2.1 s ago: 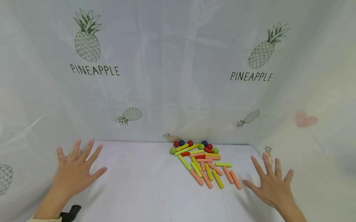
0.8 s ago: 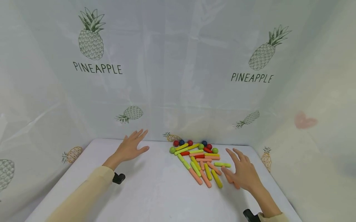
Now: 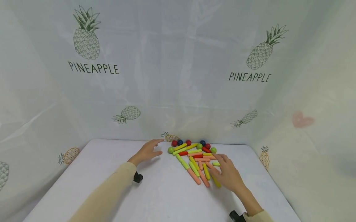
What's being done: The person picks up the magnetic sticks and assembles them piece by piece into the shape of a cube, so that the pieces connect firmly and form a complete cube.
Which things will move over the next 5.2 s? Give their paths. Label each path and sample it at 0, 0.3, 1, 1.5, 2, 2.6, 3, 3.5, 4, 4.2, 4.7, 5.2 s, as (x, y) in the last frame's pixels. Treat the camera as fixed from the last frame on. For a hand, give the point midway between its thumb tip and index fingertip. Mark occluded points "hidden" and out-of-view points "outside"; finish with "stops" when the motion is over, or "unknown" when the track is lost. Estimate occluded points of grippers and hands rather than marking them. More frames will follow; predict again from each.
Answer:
green magnetic ball: (171, 150) (171, 150) (171, 150) (171, 150) (169, 151) (166, 156) (164, 161) (161, 169) (160, 176) (161, 178) (162, 180) (162, 180)
salmon pink magnetic stick: (194, 176) (194, 176) (194, 176) (194, 176) (194, 176) (194, 176) (192, 174) (192, 175) (192, 176) (192, 177) (192, 184) (190, 185)
lime green magnetic stick: (182, 162) (182, 162) (182, 162) (182, 162) (182, 162) (182, 162) (182, 162) (181, 162) (178, 167) (178, 168) (181, 171) (181, 171)
left hand: (162, 148) (167, 149) (171, 151) (171, 152) (171, 153) (168, 158) (165, 164) (162, 172) (162, 179) (162, 180) (164, 184) (164, 184)
right hand: (213, 164) (210, 164) (202, 167) (200, 169) (198, 171) (197, 174) (193, 176) (193, 177) (194, 179) (192, 178) (193, 185) (191, 185)

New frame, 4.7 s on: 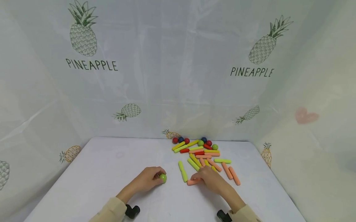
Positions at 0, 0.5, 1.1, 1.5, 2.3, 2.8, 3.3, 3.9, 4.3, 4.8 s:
green magnetic ball: (163, 178) (163, 179) (161, 184) (161, 185) (160, 185) (159, 184) (158, 183) stops
salmon pink magnetic stick: (194, 182) (191, 183) (179, 185) (175, 186) (172, 186) stops
left hand: (165, 181) (165, 182) (163, 187) (162, 188) (161, 190) (163, 189) stops
right hand: (195, 182) (192, 183) (181, 187) (176, 189) (174, 190) (174, 188) (171, 187) (187, 166) (211, 146) (218, 147)

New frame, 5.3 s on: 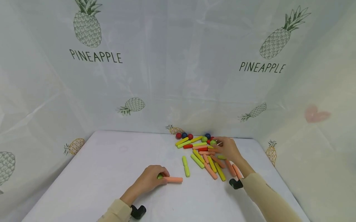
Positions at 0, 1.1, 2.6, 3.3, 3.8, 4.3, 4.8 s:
green magnetic ball: (160, 177) (161, 177) (157, 191) (160, 196) (157, 194) (157, 195) (158, 200)
salmon pink magnetic stick: (174, 179) (174, 180) (171, 181) (170, 184) (168, 184) (167, 183) (166, 186)
green magnetic ball: (213, 143) (189, 180) (182, 174) (179, 173) (178, 173) (175, 172) (172, 172)
left hand: (169, 183) (169, 183) (169, 186) (172, 178) (177, 174) (175, 174) (173, 174)
right hand: (215, 145) (189, 183) (183, 177) (180, 174) (179, 174) (206, 170) (211, 174)

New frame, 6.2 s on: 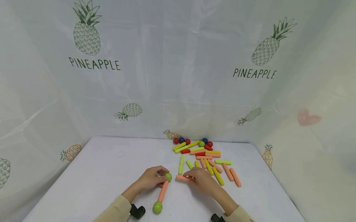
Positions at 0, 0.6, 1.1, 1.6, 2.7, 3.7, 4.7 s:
green magnetic ball: (157, 208) (159, 209) (154, 209) (153, 209) (153, 215) (152, 216) (149, 216)
salmon pink magnetic stick: (164, 191) (163, 191) (159, 192) (158, 193) (153, 196) stops
green magnetic ball: (169, 177) (167, 177) (163, 176) (164, 174) (156, 175) (155, 176) hidden
salmon pink magnetic stick: (185, 179) (178, 178) (175, 178) (176, 177) (168, 177) stops
red magnetic ball: (210, 144) (210, 144) (210, 144) (210, 144) (210, 144) (210, 145) (189, 171)
right hand: (186, 181) (181, 180) (179, 181) (178, 180) (203, 158) (212, 147) (190, 174)

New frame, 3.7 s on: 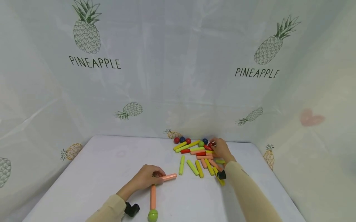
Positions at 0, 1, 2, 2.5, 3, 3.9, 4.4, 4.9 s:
green magnetic ball: (153, 216) (149, 216) (147, 218) (147, 219) (147, 219) (157, 219) (166, 220) (178, 221)
salmon pink magnetic stick: (153, 197) (152, 197) (150, 199) (148, 200) (148, 200) (150, 203) (154, 208) (162, 214)
green magnetic ball: (156, 176) hidden hidden (151, 184) (148, 185) (145, 189) (143, 197) (148, 205)
salmon pink magnetic stick: (168, 177) (168, 179) (168, 181) (166, 181) (162, 183) (159, 182) (155, 185) (157, 190)
red magnetic ball: (211, 145) (190, 171) (180, 179) (178, 178) (176, 178) (170, 175) (165, 174) (165, 177)
yellow magnetic stick: (199, 169) (199, 169) (199, 169) (199, 169) (199, 169) (198, 167) (200, 169) (192, 173)
left hand: (165, 182) (166, 183) (165, 185) (169, 182) (173, 181) (170, 176) (164, 177) (163, 180)
right hand: (213, 146) (191, 174) (180, 182) (178, 181) (177, 181) (198, 173) (204, 173) (198, 177)

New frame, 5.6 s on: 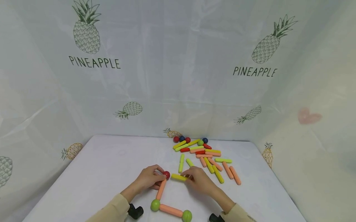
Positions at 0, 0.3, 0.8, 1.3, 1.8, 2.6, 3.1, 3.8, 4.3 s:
right hand: (184, 181) (182, 182) (181, 181) (179, 180) (188, 169) (207, 142) (208, 143) (204, 142) (205, 140)

